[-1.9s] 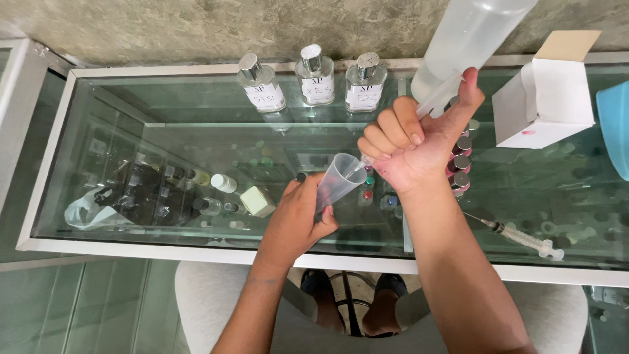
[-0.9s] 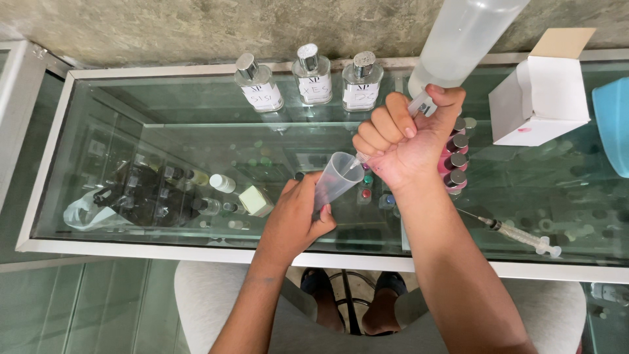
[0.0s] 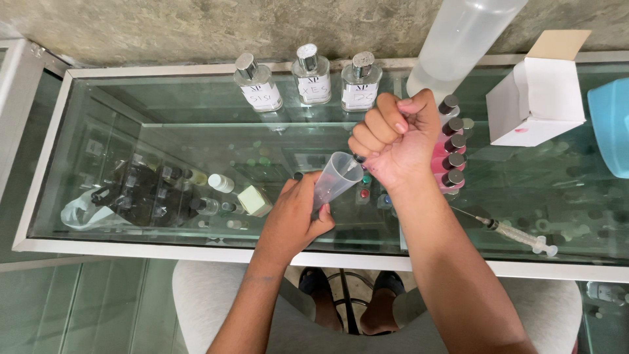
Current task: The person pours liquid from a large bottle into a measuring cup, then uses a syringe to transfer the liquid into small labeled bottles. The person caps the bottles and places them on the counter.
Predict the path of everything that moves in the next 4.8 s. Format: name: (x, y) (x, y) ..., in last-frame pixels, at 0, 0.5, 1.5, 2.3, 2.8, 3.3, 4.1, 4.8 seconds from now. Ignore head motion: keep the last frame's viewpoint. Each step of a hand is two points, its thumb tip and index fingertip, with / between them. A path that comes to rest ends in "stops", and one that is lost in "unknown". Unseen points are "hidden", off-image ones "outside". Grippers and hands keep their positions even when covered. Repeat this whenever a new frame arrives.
clear plastic syringe with needle: (383, 135) (357, 130) (355, 122) (363, 126) (375, 129) (383, 130) (396, 129) (391, 131)
right hand: (407, 107)/(405, 129) (376, 108)/(366, 113) (367, 94)/(358, 96) (383, 84)/(360, 75) (407, 80)/(379, 117) (431, 81)/(392, 135) (475, 77)/(416, 143) (432, 92)/(411, 133)

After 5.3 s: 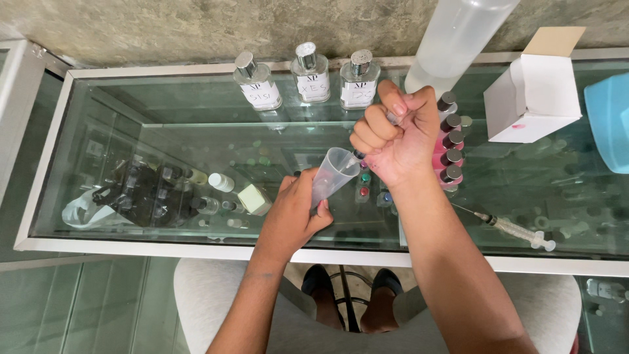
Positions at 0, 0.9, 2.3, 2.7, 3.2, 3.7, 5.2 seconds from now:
clear plastic syringe with needle: (380, 132) (366, 122) (378, 121) (381, 124) (386, 127) (389, 130) (375, 133)
right hand: (410, 100)/(401, 113) (381, 97)/(377, 104) (409, 76)/(372, 69) (422, 73)/(381, 101) (438, 79)/(394, 136) (462, 77)/(404, 146) (395, 106)/(387, 100)

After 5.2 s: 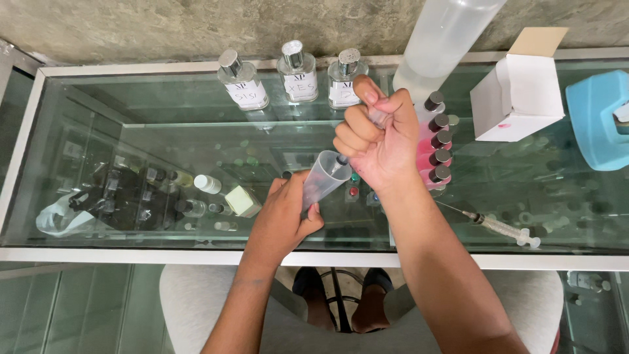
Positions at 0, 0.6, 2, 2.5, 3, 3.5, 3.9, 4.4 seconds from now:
clear plastic syringe with needle: (364, 134) (348, 123) (361, 121) (371, 125) (379, 129) (383, 127) (381, 128) (377, 130)
right hand: (383, 106)/(375, 101) (362, 98)/(355, 108) (392, 76)/(355, 85) (415, 79)/(378, 128) (434, 80)/(385, 140) (461, 77)/(395, 144) (435, 78)/(394, 141) (407, 94)/(390, 133)

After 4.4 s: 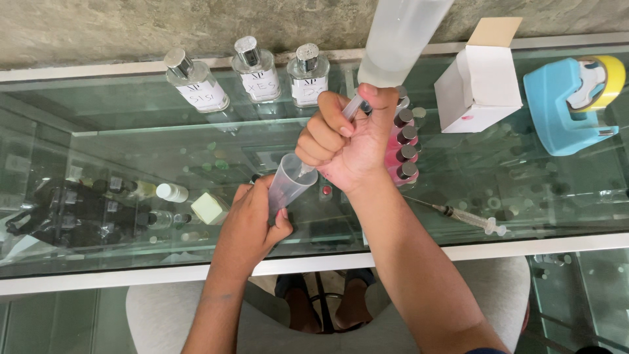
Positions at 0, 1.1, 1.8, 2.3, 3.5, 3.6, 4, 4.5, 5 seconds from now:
clear plastic measuring cylinder: (290, 181) (289, 181) (287, 180) (287, 179) (275, 183) (273, 179) (273, 175) (267, 167) (249, 161)
clear plastic syringe with needle: (336, 131) (332, 130) (391, 130) (435, 223) (420, 224) stops
left hand: (282, 214)/(279, 189) (283, 208)/(278, 189) (280, 214)/(279, 186) (281, 213)/(278, 184) (286, 200)/(270, 175) (284, 199)/(270, 175) (286, 199)/(272, 176) (277, 192)/(258, 163) (265, 184)/(241, 159)
right hand: (363, 92)/(349, 133) (356, 102)/(342, 114) (427, 129)/(413, 135) (465, 240)/(458, 233) (421, 236)/(421, 229) (420, 237)/(420, 227) (428, 237)/(432, 224) (428, 110)/(403, 90) (409, 117)/(395, 99)

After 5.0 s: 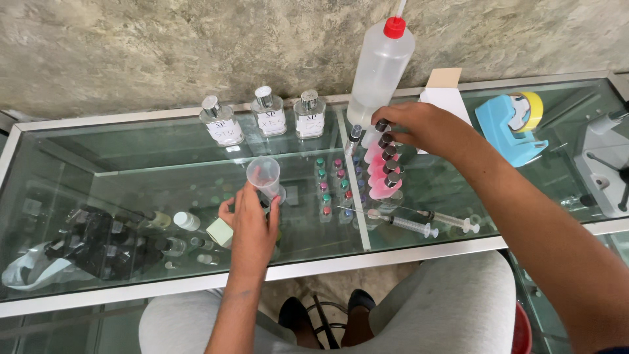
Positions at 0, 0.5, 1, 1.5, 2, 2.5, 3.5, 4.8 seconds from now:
small frosted perfume bottle: (372, 136) (429, 110) (338, 211) (331, 213) (336, 211) (339, 217) (348, 219) (334, 212)
silver bottle cap: (381, 125) (453, 102) (325, 190) (319, 192) (325, 189) (326, 196) (357, 162) (348, 173)
silver spray pump with dip tube: hidden hidden hidden hidden hidden hidden (341, 204) (326, 192)
left hand: (279, 199)/(259, 179) (280, 218)/(213, 190) (320, 194)/(337, 176) (325, 196)/(327, 195) (321, 193)/(328, 177) (319, 198)/(337, 186) (360, 164)/(366, 156) (326, 193)/(329, 173)
right hand: (391, 140)/(379, 126) (441, 121)/(451, 82) (341, 199)/(328, 192) (326, 216)/(322, 211) (328, 211)/(327, 206) (332, 217)/(329, 202) (340, 220)/(348, 221) (331, 206)/(319, 207)

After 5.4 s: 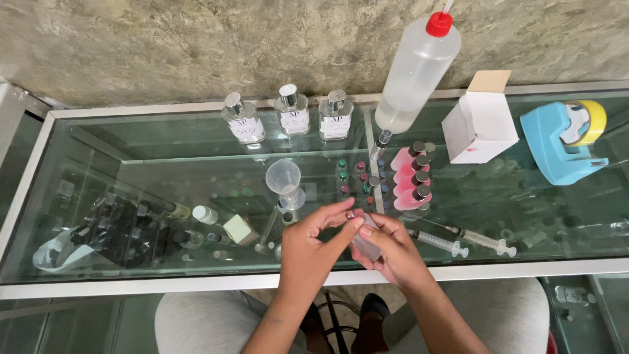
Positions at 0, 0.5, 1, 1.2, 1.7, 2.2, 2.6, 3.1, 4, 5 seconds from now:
small frosted perfume bottle: (367, 241) (364, 245) (364, 231) (363, 226) (357, 224) (355, 226) (359, 224) (357, 225) (364, 235) (351, 223)
silver spray pump with dip tube: (351, 216) (347, 226) (347, 223) (348, 210) (345, 204) (338, 208) (349, 206) (379, 197) (358, 179) (352, 174)
left hand: (361, 223)/(353, 198) (357, 220)/(330, 242) (345, 207)/(334, 239) (343, 215)/(336, 212) (348, 209)/(354, 197) (348, 208)/(357, 204) (348, 213)/(354, 196) (380, 209)/(385, 179) (359, 189)/(362, 171) (296, 195)/(275, 171)
right hand: (361, 228)/(350, 231) (354, 232)/(349, 240) (356, 233)/(344, 225) (363, 228)/(348, 216) (352, 226)/(344, 215) (348, 231)/(344, 219) (352, 230)/(350, 213) (355, 230)/(365, 230) (356, 239)/(357, 227) (350, 232)/(349, 214)

